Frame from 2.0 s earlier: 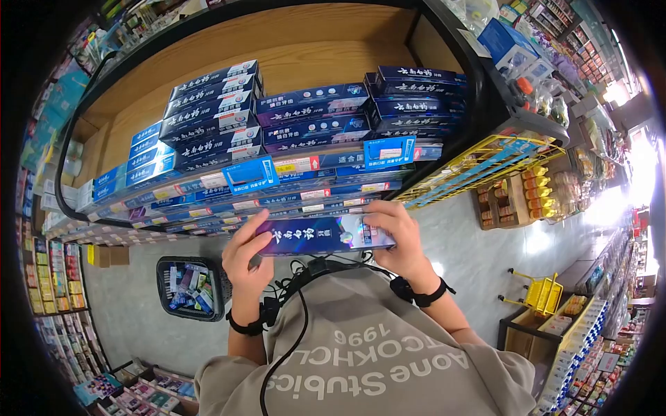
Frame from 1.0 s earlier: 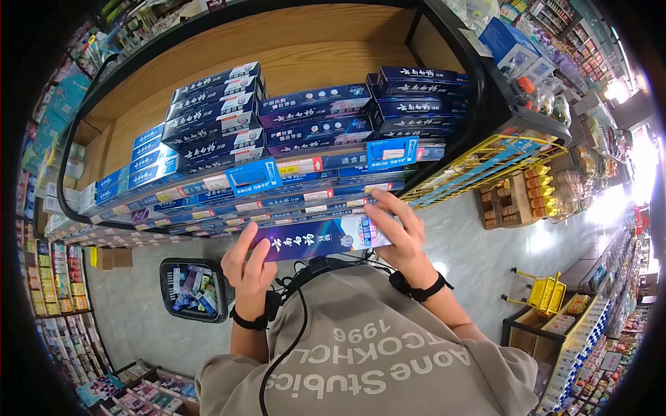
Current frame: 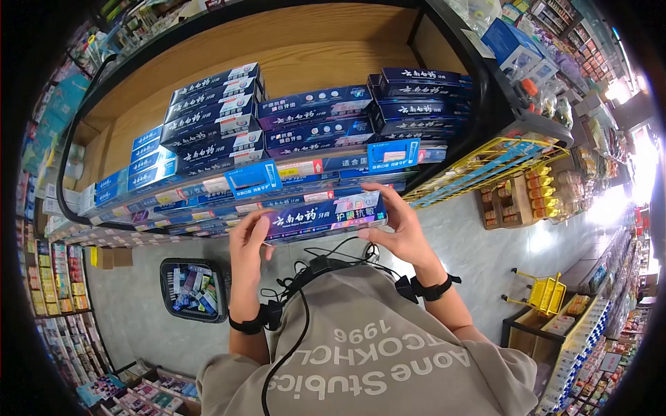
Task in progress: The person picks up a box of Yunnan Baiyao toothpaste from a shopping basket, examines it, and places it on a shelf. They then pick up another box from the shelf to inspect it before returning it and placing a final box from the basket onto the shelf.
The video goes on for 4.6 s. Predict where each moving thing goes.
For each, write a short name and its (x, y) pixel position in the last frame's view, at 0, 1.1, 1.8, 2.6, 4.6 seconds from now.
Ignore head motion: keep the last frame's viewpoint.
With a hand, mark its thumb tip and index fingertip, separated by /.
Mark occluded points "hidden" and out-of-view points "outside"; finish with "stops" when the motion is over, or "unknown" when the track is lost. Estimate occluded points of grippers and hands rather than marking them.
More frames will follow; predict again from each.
purple and blue Yunnan Baiyao toothpaste box: (324, 216) (322, 220) (324, 219) (395, 236) hidden
left hand: (264, 222)/(270, 208) (266, 228)/(274, 225) (267, 229)/(276, 240) (417, 258)/(412, 217) unknown
right hand: (359, 237)/(364, 183) (359, 228)/(359, 204) (361, 226)/(360, 211) (378, 241)/(373, 212) unknown

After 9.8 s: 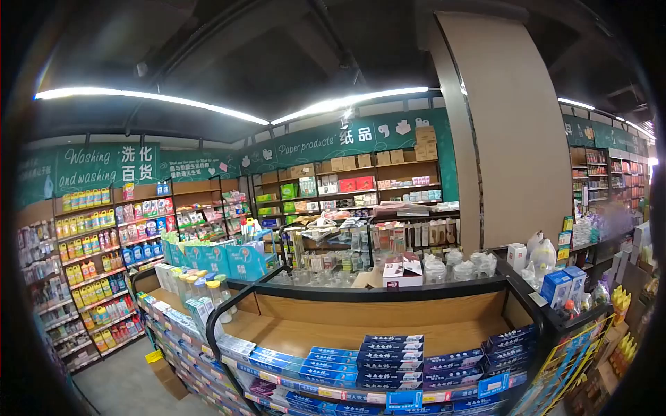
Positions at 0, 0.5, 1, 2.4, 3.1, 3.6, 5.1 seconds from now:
purple and blue Yunnan Baiyao toothpaste box: hidden outside (431, 398) (460, 386) (459, 390) (460, 391) (452, 362)

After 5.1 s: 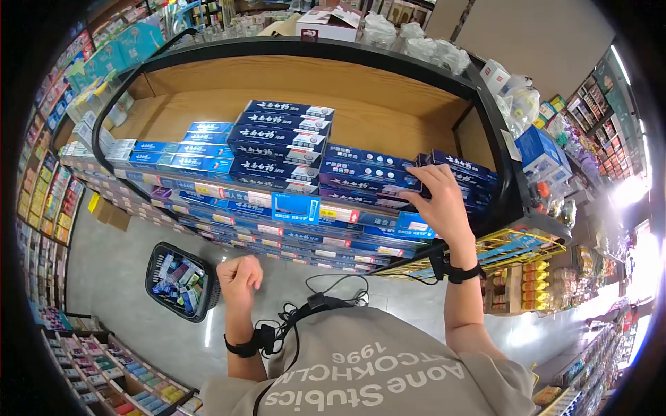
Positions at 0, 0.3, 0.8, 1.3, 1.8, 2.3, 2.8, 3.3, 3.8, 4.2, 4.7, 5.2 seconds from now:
purple and blue Yunnan Baiyao toothpaste box: hidden hidden hidden hidden hidden (196, 266) (196, 266) (194, 266) (203, 275) (216, 286) (250, 312) (298, 312)
left hand: (250, 258)/(250, 284) (250, 264)/(250, 289) (239, 285)/(245, 310) (214, 319)/(221, 341) (164, 380)/(166, 385) (149, 415)/outside (125, 373)/(132, 377) (120, 356)/(127, 363) unknown
right hand: (408, 194)/(413, 173) (400, 195)/(402, 173) (357, 196)/(343, 146) (350, 198)/(334, 148) (193, 287)/(180, 276) (185, 282)/(184, 278) (207, 274)/(211, 271) (197, 278)/(203, 271) unknown

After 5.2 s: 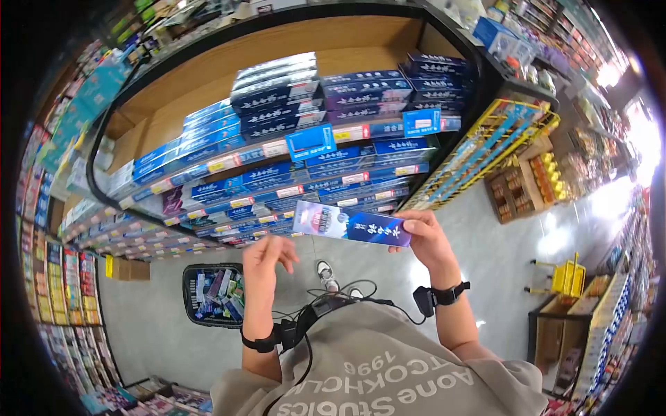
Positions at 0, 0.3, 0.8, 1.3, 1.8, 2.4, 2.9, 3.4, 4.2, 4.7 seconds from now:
purple and blue Yunnan Baiyao toothpaste box: (352, 225) (342, 205) (308, 175) (343, 141) (414, 137) (423, 131) (420, 138) (415, 142) (418, 144) (424, 142)
left hand: (281, 240)/(291, 243) (289, 203)/(289, 181) (263, 196)/(253, 167) (300, 171)/(294, 137) (307, 164)/(300, 138) (268, 240)/(331, 264) (153, 156)/(232, 226) (201, 24)/(245, 151) (412, 199)/(465, 68) (423, 173)/(457, 59)
right hand: (405, 224)/(391, 219) (390, 209)/(383, 193) (343, 187)/(356, 131) (330, 149)/(328, 144) (398, 156)/(413, 127) (419, 142)/(422, 122) (413, 155)/(418, 126) (410, 159)/(416, 130) (412, 161)/(422, 131) (416, 158)/(427, 130)

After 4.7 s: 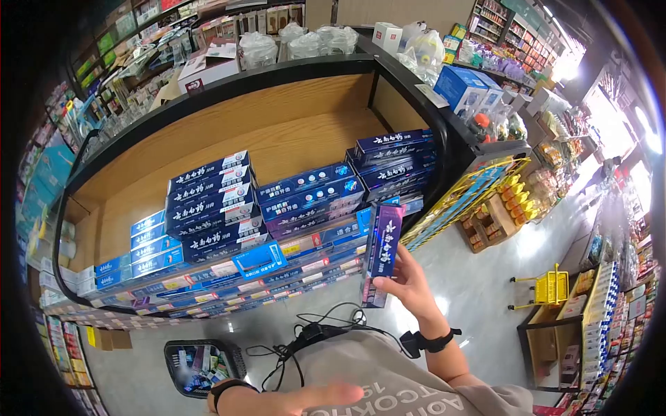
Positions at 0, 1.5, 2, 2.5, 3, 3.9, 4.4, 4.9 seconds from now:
purple and blue Yunnan Baiyao toothpaste box: (382, 255) (379, 260) (359, 267) (322, 309) (308, 294) hidden hidden (331, 260)
left hand: outside (394, 409)/(321, 407) (279, 324)/(260, 325) (302, 325)/(285, 285) (284, 315)/(265, 287) unknown
right hand: (372, 284)/(384, 238) (373, 284)/(380, 247) (360, 297)/(360, 248) (347, 317)/(332, 291) (362, 296)/(348, 263) unknown

